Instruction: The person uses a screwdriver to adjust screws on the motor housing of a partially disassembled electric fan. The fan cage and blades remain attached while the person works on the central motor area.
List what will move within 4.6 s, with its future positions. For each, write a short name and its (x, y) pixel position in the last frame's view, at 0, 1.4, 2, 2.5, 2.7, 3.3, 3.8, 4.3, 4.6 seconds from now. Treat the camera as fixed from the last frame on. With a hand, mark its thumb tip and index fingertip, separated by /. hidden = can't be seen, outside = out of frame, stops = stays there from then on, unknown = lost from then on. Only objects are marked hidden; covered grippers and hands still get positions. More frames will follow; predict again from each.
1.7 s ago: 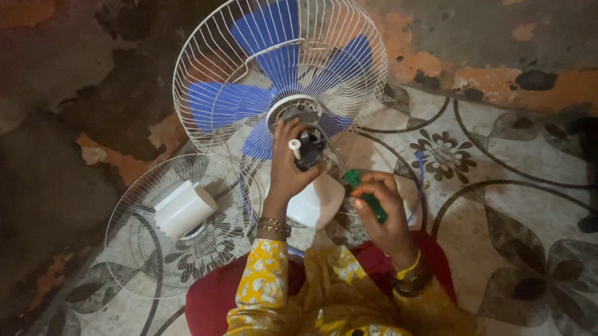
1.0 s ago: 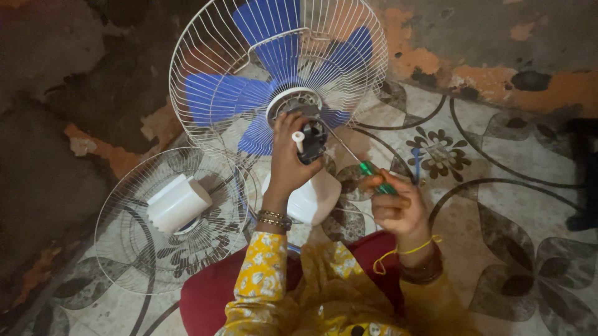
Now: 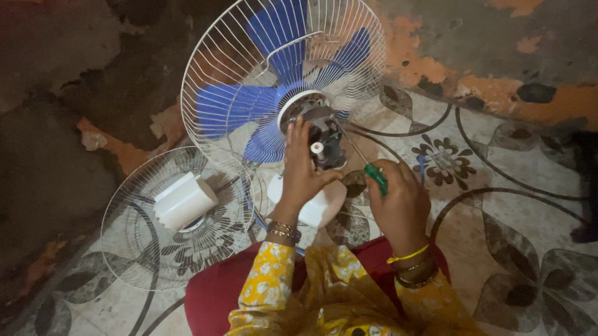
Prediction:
green-handled screwdriver: (368, 167) (368, 160) (367, 167) (354, 168) (347, 166) (344, 159) (363, 165) stops
table fan with blue blades: (303, 107) (290, 119) (290, 111) stops
left hand: (343, 179)/(306, 125) (264, 166)/(254, 154) (356, 182)/(361, 181) (347, 164)/(361, 155) (338, 164)/(354, 152) (340, 166)/(346, 146) (357, 169)/(369, 152) (351, 165)/(364, 151) (352, 165)/(364, 150)
right hand: (370, 179)/(376, 165) (378, 166)/(378, 157) (371, 179)/(380, 158) (364, 197)/(376, 182) (355, 206)/(367, 194) (357, 203)/(378, 185) (375, 191)/(386, 183) (370, 188)/(380, 179) (369, 187)/(379, 180)

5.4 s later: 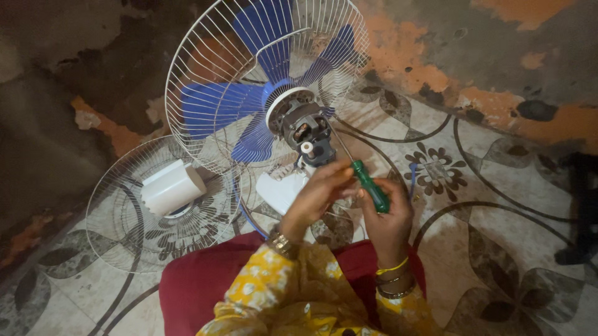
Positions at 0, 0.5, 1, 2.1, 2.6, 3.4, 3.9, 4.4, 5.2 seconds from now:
green-handled screwdriver: (355, 164) (359, 163) (342, 166) (337, 168) (338, 166) stops
left hand: (349, 170)/(358, 161) (229, 140)/(199, 123) (338, 184)/(342, 184) (339, 176)/(353, 167) (336, 174)/(357, 166) (336, 174)/(355, 167) (337, 174)/(347, 158) (341, 171)/(349, 159) (341, 171)/(352, 158)
right hand: (362, 191)/(373, 181) (369, 189)/(380, 178) (343, 195)/(358, 189) (337, 209)/(358, 196) (338, 207)/(361, 202) (340, 206)/(358, 201) (338, 207)/(355, 195) (346, 209)/(361, 204) (349, 208)/(363, 203)

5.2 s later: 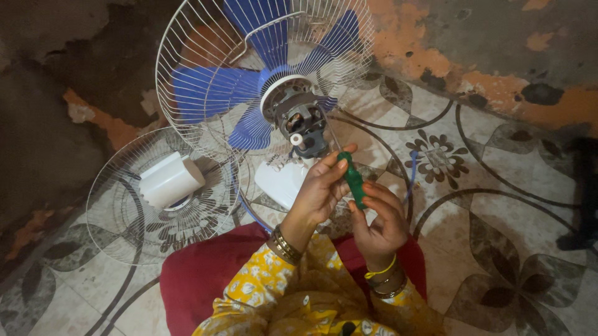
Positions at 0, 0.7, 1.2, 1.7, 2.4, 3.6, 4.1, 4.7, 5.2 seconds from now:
green-handled screwdriver: (343, 156) (347, 154) (345, 157) (349, 150) (361, 149) (344, 167) (337, 170) (335, 169) (331, 167)
left hand: (344, 163)/(354, 149) (344, 163)/(354, 149) (349, 168)/(353, 152) (348, 159)/(356, 148) (320, 163)/(320, 156) (314, 180)/(277, 164) (335, 170)/(333, 149) (332, 168)/(332, 149) (324, 164)/(332, 145)
right hand: (351, 200)/(366, 195) (355, 196)/(375, 182) (356, 198)/(350, 194) (361, 196)/(375, 180) (378, 186)/(385, 173) (361, 204)/(374, 195) (344, 212)/(353, 205) (338, 211)/(348, 203) (332, 211)/(347, 201)

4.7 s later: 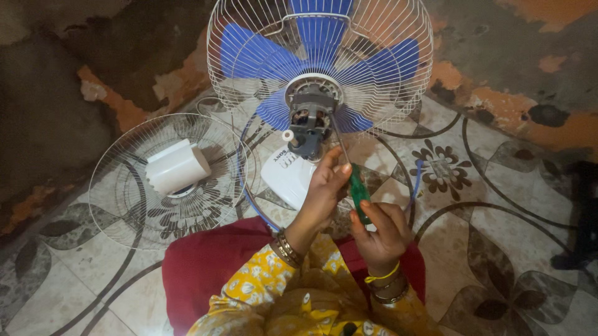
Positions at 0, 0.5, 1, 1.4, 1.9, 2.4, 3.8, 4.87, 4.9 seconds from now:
left hand: (349, 166)/(348, 147) (341, 161)/(348, 144) (346, 167)/(346, 151) (340, 162)/(344, 151) (335, 165)/(342, 154) (337, 166)/(341, 154) (337, 169)/(343, 157) (330, 162)/(340, 157) (330, 162)/(341, 157)
right hand: (353, 209)/(365, 200) (347, 208)/(364, 199) (331, 216)/(363, 207) (341, 213)/(348, 209) (334, 216)/(357, 212) (338, 216)/(351, 208) (333, 216)/(350, 207) (340, 219)/(364, 200) (340, 219)/(365, 199)

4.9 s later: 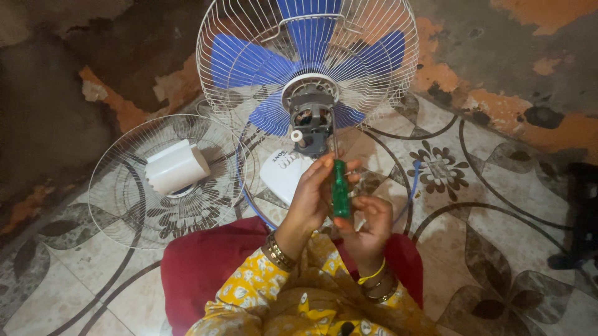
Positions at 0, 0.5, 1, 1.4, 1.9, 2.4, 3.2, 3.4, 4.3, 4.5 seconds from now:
left hand: (328, 160)/(339, 156) (337, 167)/(352, 157) (344, 170)/(345, 158) (340, 170)/(341, 157) (345, 170)/(347, 160) (342, 171)/(349, 159) (344, 170)/(350, 158) (346, 174)/(349, 159) (341, 176)/(347, 158) (337, 171)/(346, 158)
right hand: (338, 217)/(363, 197) (337, 212)/(350, 197) (337, 213)/(355, 203) (334, 218)/(371, 207) (348, 212)/(358, 204) (351, 208)/(366, 195) (340, 211)/(353, 197) (341, 209)/(360, 194) (346, 208)/(349, 197) (344, 209)/(360, 193)

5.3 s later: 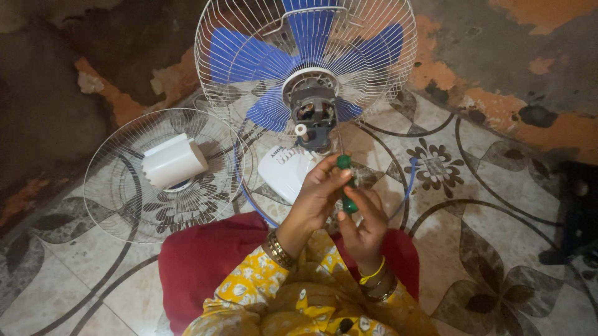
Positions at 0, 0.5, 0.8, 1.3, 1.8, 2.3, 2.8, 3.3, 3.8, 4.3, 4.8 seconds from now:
right hand: (341, 210)/(348, 188) (355, 205)/(360, 191) (341, 207)/(351, 189) (334, 215)/(340, 196) (335, 213)/(351, 193) (345, 213)/(353, 201) (345, 213)/(360, 207) (337, 216)/(354, 216) (341, 216)/(357, 205) (342, 218)/(367, 201) (342, 214)/(350, 199)

